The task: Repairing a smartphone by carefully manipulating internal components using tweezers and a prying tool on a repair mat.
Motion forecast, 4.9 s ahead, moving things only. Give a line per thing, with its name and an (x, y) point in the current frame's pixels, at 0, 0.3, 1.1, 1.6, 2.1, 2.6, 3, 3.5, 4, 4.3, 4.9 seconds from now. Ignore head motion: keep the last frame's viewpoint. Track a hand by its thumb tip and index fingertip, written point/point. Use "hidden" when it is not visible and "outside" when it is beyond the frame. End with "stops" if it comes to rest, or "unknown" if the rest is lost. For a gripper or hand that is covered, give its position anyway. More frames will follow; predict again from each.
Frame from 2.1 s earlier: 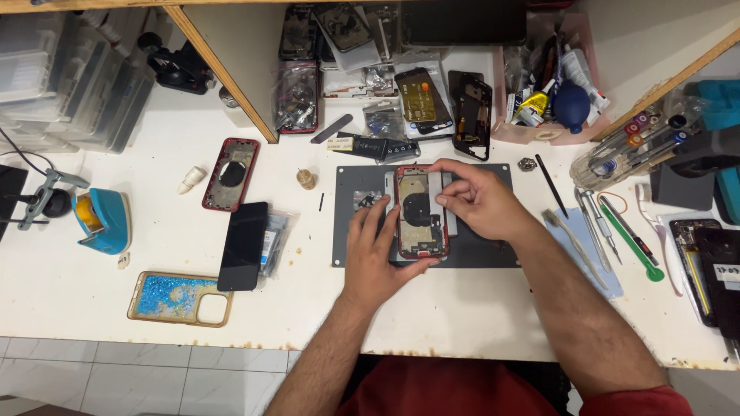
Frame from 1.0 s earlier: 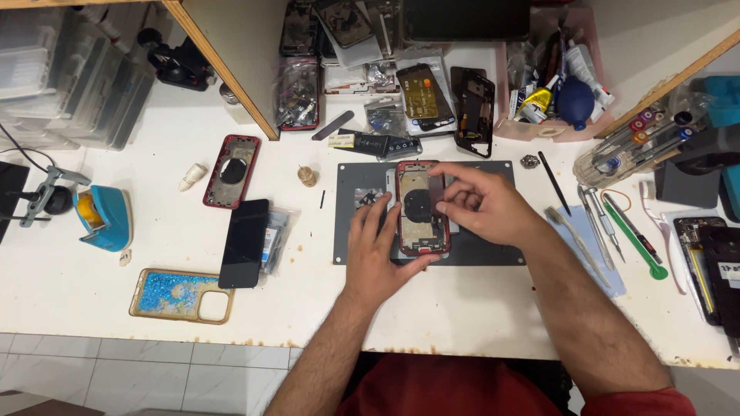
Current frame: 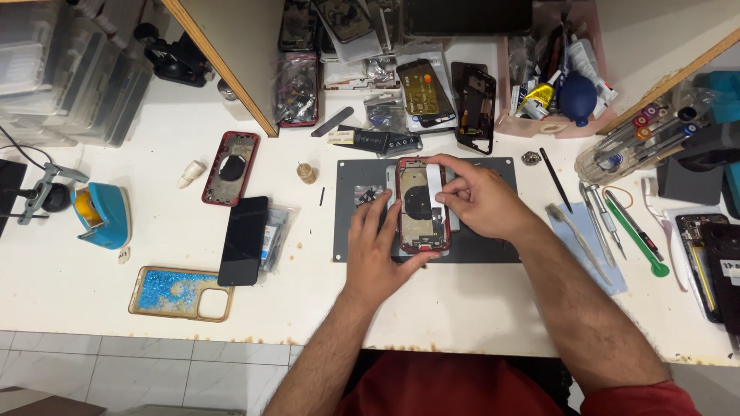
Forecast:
left hand: (436, 254)/(400, 198) (436, 254)/(400, 199) (435, 253)/(399, 199) (435, 253)/(399, 199) (436, 253)/(400, 200) (434, 251)/(399, 200) (434, 251)/(399, 200) (433, 251)/(399, 199) (434, 251)/(400, 200) (434, 252)/(400, 200) (447, 278)/(445, 266)

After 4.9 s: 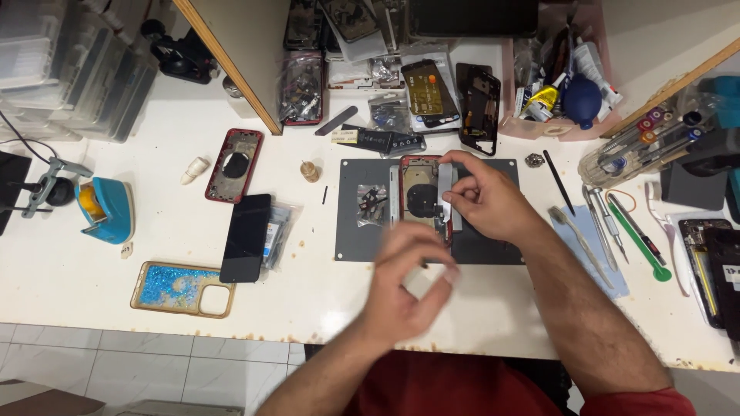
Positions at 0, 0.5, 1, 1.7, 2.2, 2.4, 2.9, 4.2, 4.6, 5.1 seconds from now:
right hand: (448, 197)/(441, 163) (450, 196)/(442, 159) (451, 195)/(443, 160) (450, 202)/(443, 160) (449, 201)/(439, 159) (450, 203)/(441, 160) (448, 202)/(441, 156) (447, 198)/(443, 178) (445, 201)/(442, 182) (448, 196)/(448, 180)

